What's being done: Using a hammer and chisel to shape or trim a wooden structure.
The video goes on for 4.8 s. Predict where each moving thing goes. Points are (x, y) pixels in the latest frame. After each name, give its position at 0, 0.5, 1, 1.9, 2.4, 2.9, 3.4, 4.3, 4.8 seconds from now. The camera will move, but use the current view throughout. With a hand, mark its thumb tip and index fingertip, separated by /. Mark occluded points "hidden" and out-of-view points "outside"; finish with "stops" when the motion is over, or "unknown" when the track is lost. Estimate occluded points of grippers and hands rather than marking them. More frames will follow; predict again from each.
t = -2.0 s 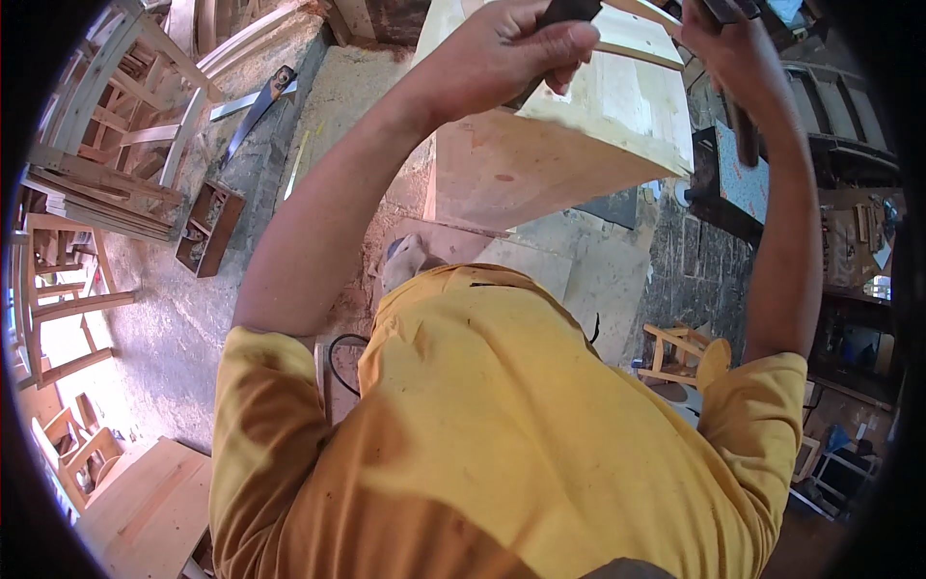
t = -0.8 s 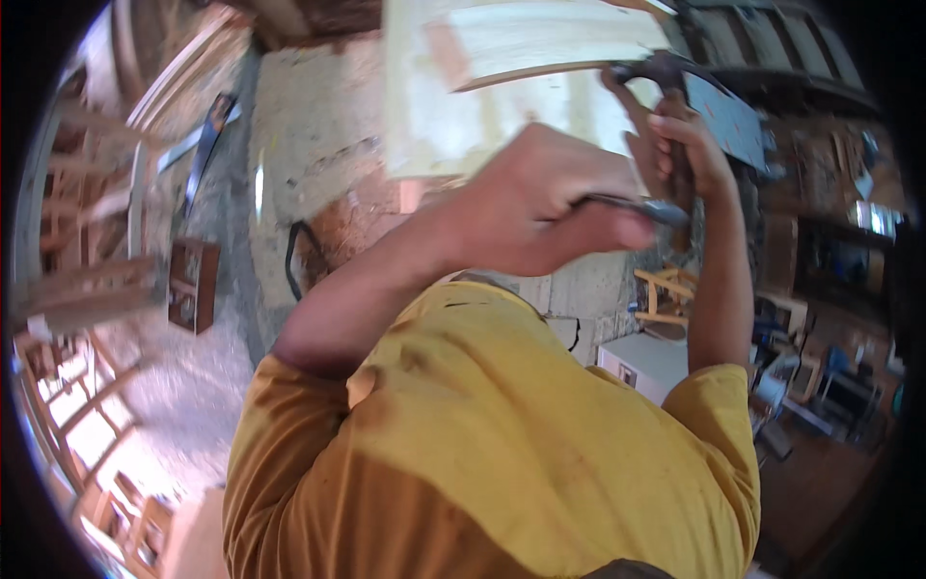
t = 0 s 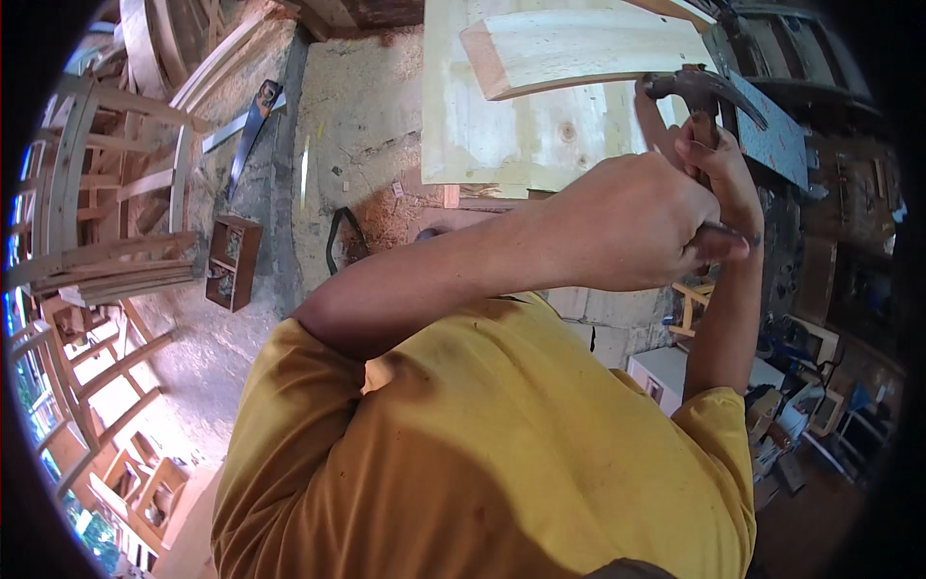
claw hammer with wooden handle: (703, 133) (712, 151) (694, 146) (695, 151) (690, 142) (678, 145) (713, 104) (706, 170) (644, 236)
flat steel chisel: (716, 232) (556, 256) (706, 231) (494, 242) (698, 216) (521, 201) (626, 215) (423, 192) (424, 195)
left hand: (722, 258)/(674, 241) (596, 332)/(573, 264) (735, 265)/(667, 239) (571, 325)/(513, 254) (723, 260)/(652, 233) (459, 203)/(454, 199) (737, 241)/(675, 227) (350, 204)/(374, 216) (349, 201)/(367, 203)
right hand: (678, 141)/(683, 143) (687, 139)/(695, 149) (664, 139)/(674, 149) (674, 131)/(681, 157) (671, 123)/(670, 142) (675, 110)/(670, 134) (672, 112)/(667, 131) (697, 134)/(690, 158) (704, 146)/(703, 156)

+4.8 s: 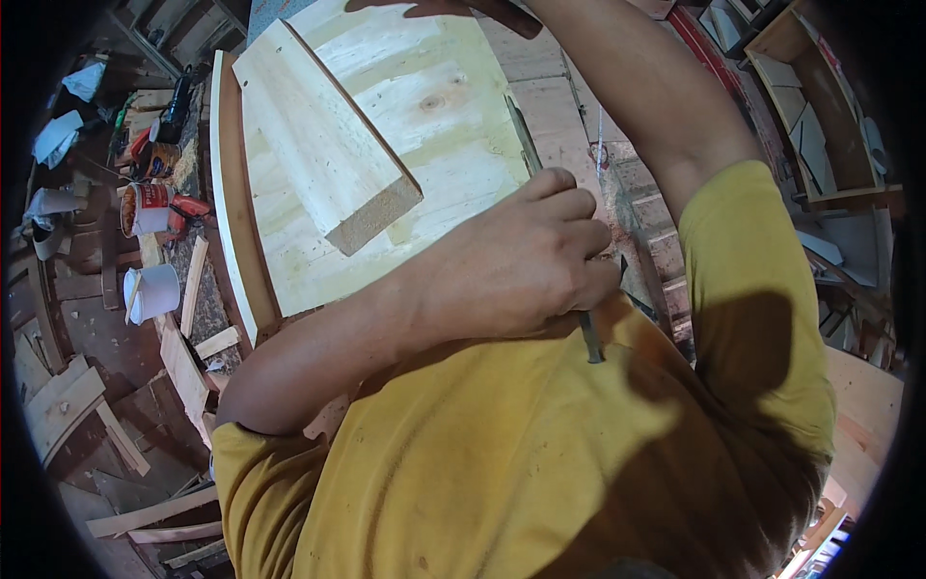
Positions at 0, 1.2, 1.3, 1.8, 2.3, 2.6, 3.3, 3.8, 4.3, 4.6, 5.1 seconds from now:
claw hammer with wooden handle: (499, 12) (743, 293) (753, 293) hidden (708, 56) (700, 71) (721, 27) (636, 185) (569, 150) (594, 137) (577, 137)
flat steel chisel: (554, 224) outside outside (607, 10) (514, 1) (502, 7) (540, 20) (578, 33) (478, 115) (425, 148) (424, 161)
left hand: (580, 305)/(578, 285) outside/(646, 30) outside/(645, 31) (690, 90)/(625, 80) (655, 99)/(607, 93) (637, 99)/(595, 89) (629, 73)/(575, 72) (642, 100)/(569, 72) (382, 69)/(419, 138) (261, 145)/(359, 173) (342, 177)/(383, 201)
right hand: outside (734, 277)/(735, 277) (749, 276)/(750, 274) unknown

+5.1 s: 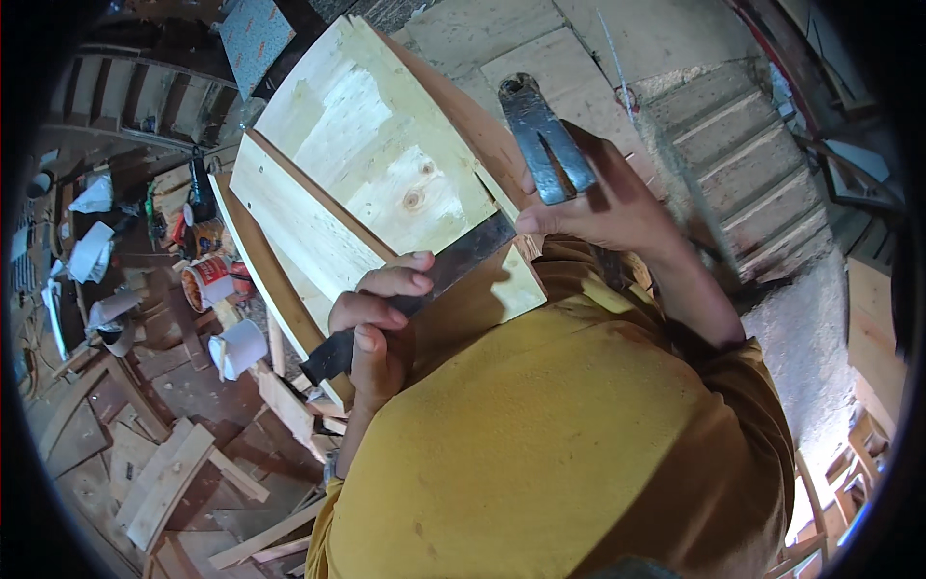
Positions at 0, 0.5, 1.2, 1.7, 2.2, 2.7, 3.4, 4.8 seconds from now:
claw hammer with wooden handle: (564, 174) (548, 185) (521, 174) (565, 137) (577, 139) (659, 73) outside outside
flat steel chisel: (412, 294) (251, 320) (428, 328) (437, 333) (447, 338) (310, 393) (367, 173) (395, 104)
thin splintered wood strip: (498, 195) (500, 199) (501, 202) (519, 172) (529, 160) hidden hidden hidden
left hand: (354, 350)/(395, 331) (198, 297)/(273, 291) (511, 323)/(477, 287) (504, 313)/(485, 284) (492, 327)/(477, 293) (237, 453)/(291, 338) (183, 352)/(195, 276) (158, 180)/(229, 88)
right hand: (523, 226)/(534, 172) (515, 235)/(507, 173) (527, 222)/(493, 174) (572, 169)/(544, 163) (580, 176)/(559, 159) (627, 66)/(628, 70) outside outside

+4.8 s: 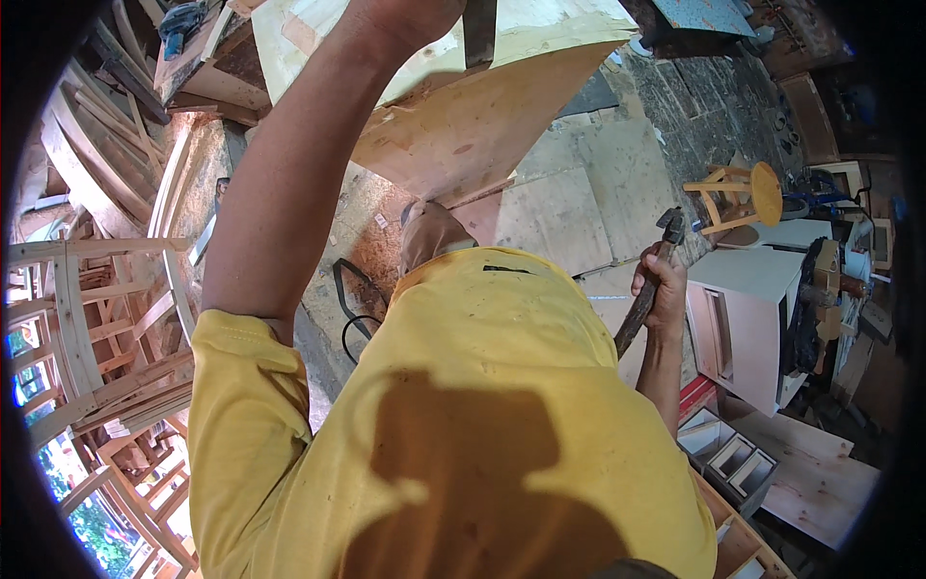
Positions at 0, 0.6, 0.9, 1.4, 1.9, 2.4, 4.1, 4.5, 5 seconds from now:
claw hammer with wooden handle: (654, 275) (679, 273) (668, 278) (660, 272) (660, 262) (679, 220) (722, 94) (720, 112) (713, 123)
flat steel chisel: (479, 22) (483, 19) outside outside outside (660, 15) (640, 59) (658, 45) (653, 43)
right hand: (650, 253)/(650, 256) (679, 252)/(677, 242) (667, 264)/(662, 256) (652, 266)/(651, 248) (657, 247)/(658, 237) (675, 208)/(673, 198) (705, 88)/(707, 84) (707, 90)/(708, 92) (701, 99)/(702, 98)

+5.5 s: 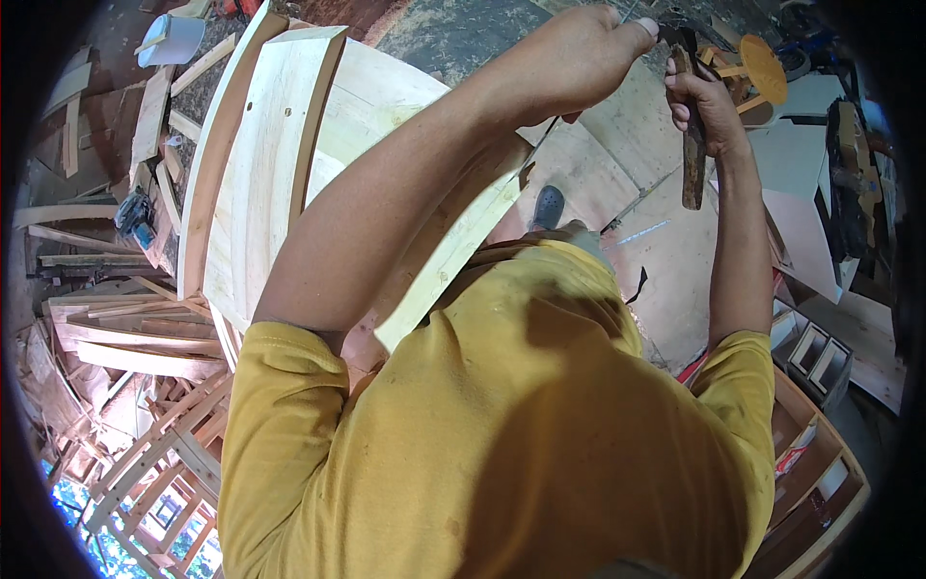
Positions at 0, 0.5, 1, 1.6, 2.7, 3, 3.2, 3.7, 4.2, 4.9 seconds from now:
claw hammer with wooden handle: (690, 104) (726, 84) (746, 87) (731, 86) (727, 83) (725, 104) (782, 114) (745, 18) (411, 127) (402, 127)
flat steel chisel: (572, 96) (586, 87) (593, 76) (580, 90) (569, 94) (572, 102) (592, 97) (587, 108) (581, 121) (595, 111)
left hand: (643, 29)/(623, 62) (662, 43)/(637, 53) (658, 59)/(625, 81) (654, 64)/(625, 88) (646, 65)/(624, 79) (658, 70)/(633, 85) (669, 77)/(635, 90) (633, 146)/(607, 97) (431, 319)/(380, 279) (441, 284)/(365, 239)
right hand: (668, 75)/(666, 71) (704, 56)/(701, 46) (709, 62)/(706, 56) (721, 60)/(721, 47) (691, 73)/(691, 64) (695, 112)/(695, 93) (762, 79)/(757, 62) (718, 17)/outside (435, 119)/(402, 112) (577, 134)/(603, 114)

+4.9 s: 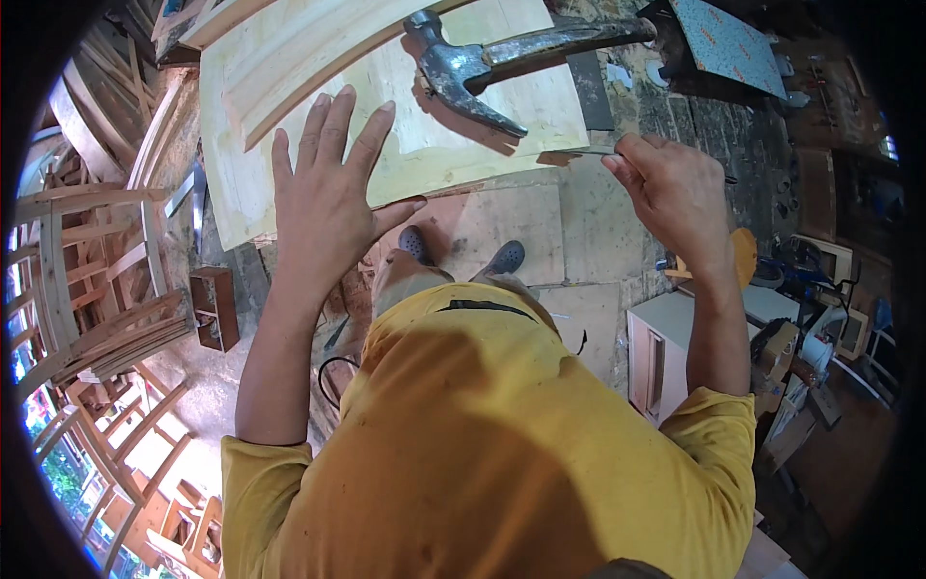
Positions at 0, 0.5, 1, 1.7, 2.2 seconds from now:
flat steel chisel: (637, 156) (622, 165) (613, 163) (614, 134) (565, 247)
left hand: (404, 200)/(389, 108) (403, 198)/(390, 104) (407, 189)/(385, 101) (283, 226)/(287, 226) (348, 290)/(332, 280)
right hand: (608, 164)/(634, 166) (604, 171)/(634, 180) (606, 167)/(635, 177) (618, 137)/(630, 139) (574, 254)/(570, 245)

